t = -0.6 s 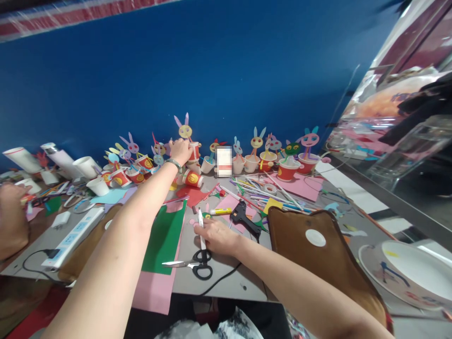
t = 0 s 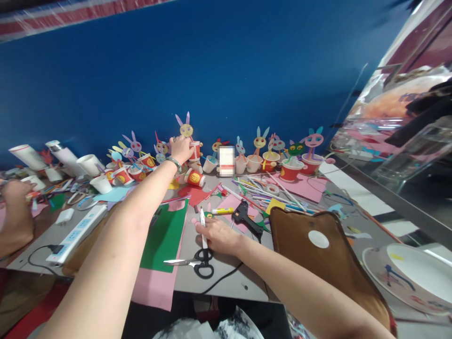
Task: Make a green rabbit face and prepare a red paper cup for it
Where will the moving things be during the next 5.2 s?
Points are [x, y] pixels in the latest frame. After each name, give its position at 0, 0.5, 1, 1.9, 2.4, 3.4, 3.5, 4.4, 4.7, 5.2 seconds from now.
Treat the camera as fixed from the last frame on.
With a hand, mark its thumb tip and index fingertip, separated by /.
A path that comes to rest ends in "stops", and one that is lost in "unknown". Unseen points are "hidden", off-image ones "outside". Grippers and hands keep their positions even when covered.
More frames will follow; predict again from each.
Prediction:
red paper cup with red rabbit face: [195, 178] [195, 178] [196, 177] [199, 180] [209, 175] stops
left hand: [192, 146]/[191, 145] [195, 155]/[192, 157] [187, 178]/[184, 184] [195, 179]/[195, 180] [212, 169]/[209, 171] [212, 170]/[208, 172] [214, 170]/[208, 172] [200, 150]/[200, 148] [194, 147]/[194, 147] [197, 147]/[197, 149]

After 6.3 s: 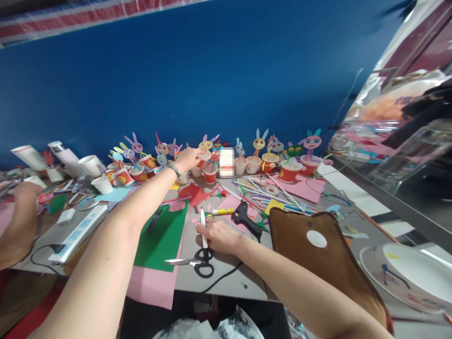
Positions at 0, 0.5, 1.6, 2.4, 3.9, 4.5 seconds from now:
red paper cup with yellow rabbit face and purple ears: [202, 159] [200, 158] [197, 145] [197, 151] [205, 157] [202, 157]
left hand: [198, 157]/[203, 154] [200, 156]/[200, 159] [193, 137]/[195, 139] [194, 145]/[198, 147] [203, 154]/[207, 151] [203, 172]/[207, 170]

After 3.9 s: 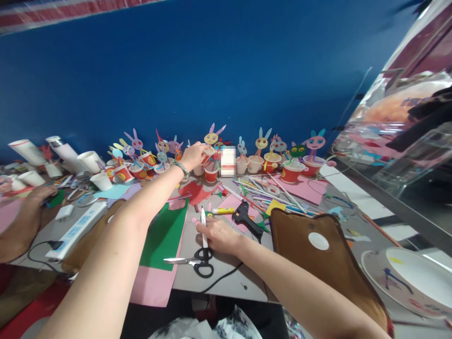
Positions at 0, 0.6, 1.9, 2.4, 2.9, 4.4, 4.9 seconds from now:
left hand: [205, 153]/[208, 149] [205, 171]/[208, 168] [194, 236]/[198, 226] [196, 239]/[201, 225] [196, 239]/[201, 227] [194, 242]/[195, 230] [196, 246]/[197, 226]

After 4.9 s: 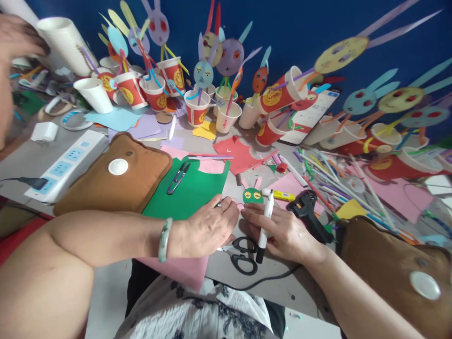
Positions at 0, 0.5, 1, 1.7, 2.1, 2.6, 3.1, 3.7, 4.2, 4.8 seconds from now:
white marker with black cap: [266, 225] [265, 224] [265, 224] [265, 224] [274, 235] [289, 238] [296, 229] [286, 225] [289, 231] [287, 237]
right hand: [253, 224]/[241, 213] [252, 223]/[242, 214] [252, 223]/[240, 214] [254, 223]/[240, 214] [259, 225]/[247, 213] [260, 219]/[251, 204] [257, 215]/[258, 212] [253, 214]/[253, 212] [254, 214]/[256, 213] [253, 218]/[254, 216]

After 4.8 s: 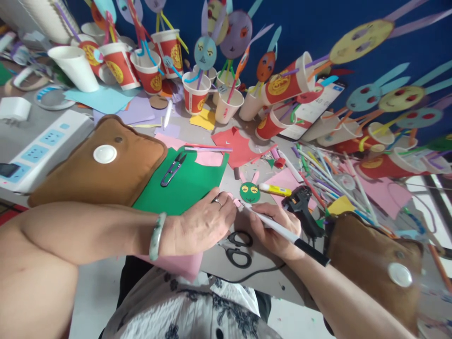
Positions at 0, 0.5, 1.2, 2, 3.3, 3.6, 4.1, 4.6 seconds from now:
white marker with black cap: [284, 232] [285, 222] [283, 223] [279, 224] [282, 224] [282, 223] [280, 221] [282, 218]

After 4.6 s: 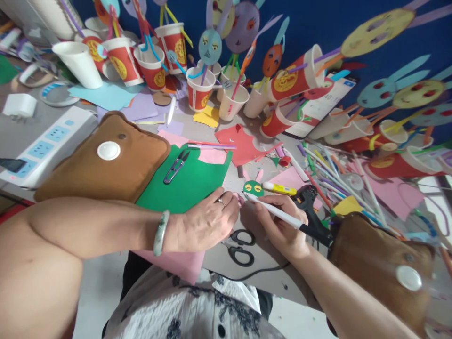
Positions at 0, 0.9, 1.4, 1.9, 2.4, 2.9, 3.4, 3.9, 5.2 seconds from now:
white marker with black cap: [286, 218] [285, 217] [284, 216] stops
right hand: [257, 204]/[259, 202] [257, 205]/[258, 205] [256, 205]/[257, 203] [257, 204]/[256, 202] [256, 203]/[255, 201] [252, 204]/[249, 200] [254, 204]/[253, 201] stops

